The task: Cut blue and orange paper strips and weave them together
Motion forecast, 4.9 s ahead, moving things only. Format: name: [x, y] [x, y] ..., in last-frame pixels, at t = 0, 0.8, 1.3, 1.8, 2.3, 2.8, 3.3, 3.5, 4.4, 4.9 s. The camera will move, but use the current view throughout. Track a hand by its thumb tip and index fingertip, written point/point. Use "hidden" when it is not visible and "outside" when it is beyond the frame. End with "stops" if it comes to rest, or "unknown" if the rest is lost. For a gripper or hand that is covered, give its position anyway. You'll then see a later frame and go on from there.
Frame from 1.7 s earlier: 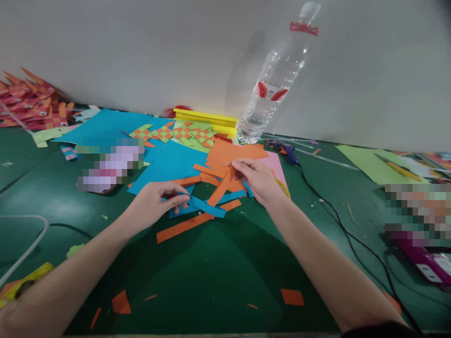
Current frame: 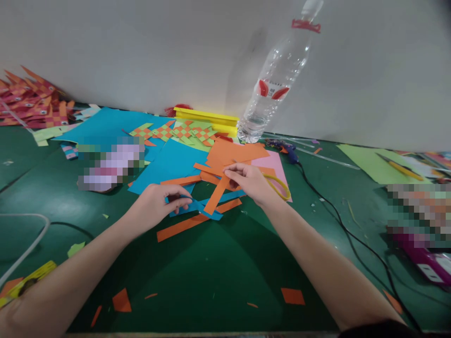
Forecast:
folded blue paper strip: [203, 208] [200, 204] [206, 212] [208, 213] [208, 216] [202, 205] [200, 197] [195, 188] [190, 190] [182, 217]
folded orange paper strip: [218, 192] [213, 187] [228, 182] [224, 189] [222, 190] [231, 193] [224, 202] [225, 208] [219, 175] [200, 201]
left hand: [192, 200]/[190, 204] [187, 193]/[185, 197] [192, 202]/[190, 208] [192, 201]/[190, 208] [192, 199]/[188, 207] [190, 197]/[187, 203] [187, 191]/[186, 196] [184, 185]/[181, 190] [185, 184]/[185, 195] [195, 201]/[191, 209]
right hand: [225, 173]/[223, 174] [221, 180]/[218, 172] [231, 163]/[228, 162] [226, 167]/[225, 165] [224, 171]/[222, 168] [229, 170]/[226, 165] [218, 182]/[214, 178] [218, 190]/[205, 182] [212, 177]/[212, 179] [197, 203]/[196, 207]

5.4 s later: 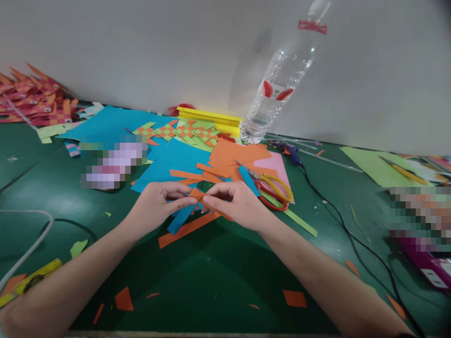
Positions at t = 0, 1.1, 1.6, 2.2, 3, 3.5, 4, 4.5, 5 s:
folded blue paper strip: [181, 217] [184, 228] [185, 229] [188, 226] [191, 228] [187, 232] [181, 211] [173, 199] [172, 199]
folded orange paper strip: [210, 204] [202, 201] [201, 203] [200, 203] [202, 202] [202, 207] [206, 191] [191, 168] [190, 166]
folded blue paper strip: [248, 180] [248, 180] [248, 180] [248, 180] [248, 180] [248, 180] [248, 180] [242, 182] [238, 183]
left hand: [196, 201]/[194, 200] [199, 208]/[202, 195] [201, 211]/[203, 195] [201, 210]/[204, 196] [200, 205]/[203, 199] [198, 203]/[197, 208] [188, 187]/[186, 190] [172, 170]/[171, 171] [171, 170]/[170, 170]
right hand: [202, 200]/[200, 207] [204, 206]/[204, 211] [200, 206]/[201, 211] [201, 207]/[201, 213] [201, 208]/[201, 214] [201, 208]/[203, 214] [220, 193]/[224, 198] [224, 196]/[220, 192] [245, 176]/[230, 169]

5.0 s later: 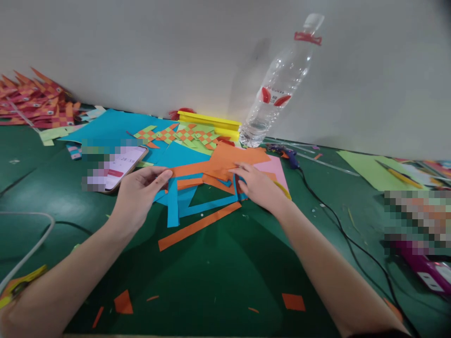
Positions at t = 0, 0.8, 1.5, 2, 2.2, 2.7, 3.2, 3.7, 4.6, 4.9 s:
folded blue paper strip: [173, 202] [182, 217] [182, 232] stops
folded orange paper strip: [191, 169] [214, 198] [218, 227] [221, 243] [221, 243] [221, 243] [221, 238] [219, 232] [221, 249] [220, 248]
folded blue paper strip: [237, 186] [241, 175] [229, 183] [227, 180] [228, 179] [229, 180] [232, 181] [232, 182] stops
left hand: [172, 173]/[171, 173] [189, 190]/[189, 192] [198, 207]/[198, 210] [201, 215]/[200, 216] [201, 216]/[200, 217] [200, 216]/[199, 217] [202, 214]/[200, 214] [202, 215]/[200, 216] [200, 219]/[199, 221] [199, 220]/[199, 222]
right hand: [245, 179]/[229, 173] [245, 163]/[244, 162] [226, 176]/[225, 174] [224, 176]/[226, 172] [226, 175]/[229, 170] [228, 174]/[230, 170] [229, 178]/[229, 171] stops

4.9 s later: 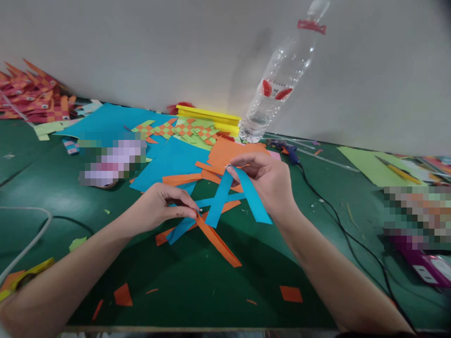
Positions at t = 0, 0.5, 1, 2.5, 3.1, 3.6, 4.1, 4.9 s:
folded blue paper strip: [182, 229] [180, 229] [181, 225] [186, 212] [183, 209] [186, 216] [190, 219] [188, 222]
folded orange paper strip: [219, 242] [219, 239] [208, 211] [211, 180] [204, 176] [219, 190] stops
folded blue paper strip: [235, 175] [232, 175] [220, 210] [198, 201] [194, 203] [192, 219] [203, 219] [198, 221]
left hand: [198, 215]/[197, 216] [199, 212]/[198, 214] [199, 200]/[197, 205] [185, 180]/[180, 188] [181, 175]/[174, 187] [192, 186]/[185, 195] [197, 190]/[195, 190] [197, 191]/[197, 188]
right hand: [228, 172]/[231, 165] [225, 173]/[228, 166] [208, 196]/[209, 191] [193, 195]/[192, 201] [189, 201]/[196, 211] [198, 196]/[201, 187] [200, 194]/[200, 186] [201, 191]/[204, 196]

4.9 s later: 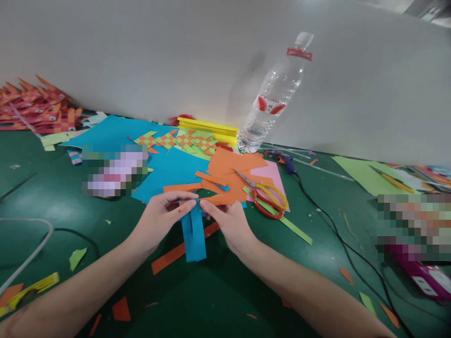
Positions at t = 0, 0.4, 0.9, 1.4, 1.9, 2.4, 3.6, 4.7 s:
folded blue paper strip: [187, 232] [183, 234] [187, 230] [184, 226] [172, 205] [169, 204] hidden [163, 197]
folded orange paper strip: [218, 200] [214, 203] [217, 199] [215, 199] [193, 175] [191, 173] hidden [182, 163]
folded blue paper strip: [198, 231] [192, 233] [197, 226] [192, 223] [178, 202] [176, 201] hidden [160, 194]
orange paper strip: [183, 187] [183, 187] [183, 187] [183, 187] [183, 187] [183, 187] [180, 188] [182, 196]
left hand: [196, 201]/[197, 197] [197, 201]/[197, 202] [196, 200]/[194, 195] [193, 198]/[191, 201] [174, 181]/[170, 180] [170, 180]/[169, 177] unknown
right hand: [201, 201]/[203, 207] [200, 203]/[201, 210] [203, 198]/[205, 208] [208, 193]/[210, 209] [226, 181]/[224, 179] [215, 203]/[210, 194] [198, 207]/[193, 185] [214, 180]/[215, 177]

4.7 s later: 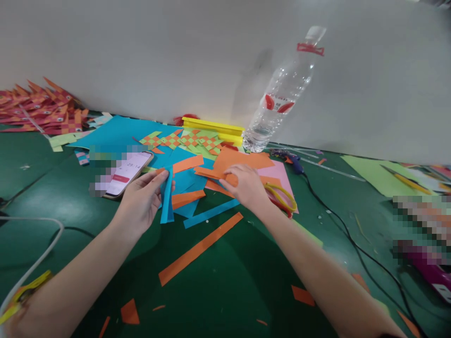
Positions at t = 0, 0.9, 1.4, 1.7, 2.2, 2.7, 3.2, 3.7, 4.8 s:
folded blue paper strip: [169, 199] [187, 226] [190, 223] [192, 229] [197, 237] stops
folded orange paper strip: [188, 164] [222, 214] [225, 220] [227, 236] [229, 257] stops
folded blue paper strip: [167, 195] [192, 223] [196, 224] [196, 230] [199, 240] stops
blue paper strip: hidden [221, 178] [249, 163] [241, 195] [236, 208] [231, 213] [234, 210] [235, 213] [233, 215]
orange paper strip: [188, 198] [198, 191] [205, 197] stops
left hand: [167, 174]/[164, 172] [199, 206]/[200, 203] [200, 206]/[199, 205] [199, 212]/[200, 213] [206, 226]/[206, 228] [206, 225]/[206, 226] [207, 226]/[206, 229] [207, 227]/[206, 230] [207, 229]/[206, 232]
right hand: [220, 181]/[221, 178] [236, 180]/[229, 180] [244, 165]/[236, 157] [248, 173]/[237, 174] [244, 178]/[231, 178] [243, 184]/[224, 185] stops

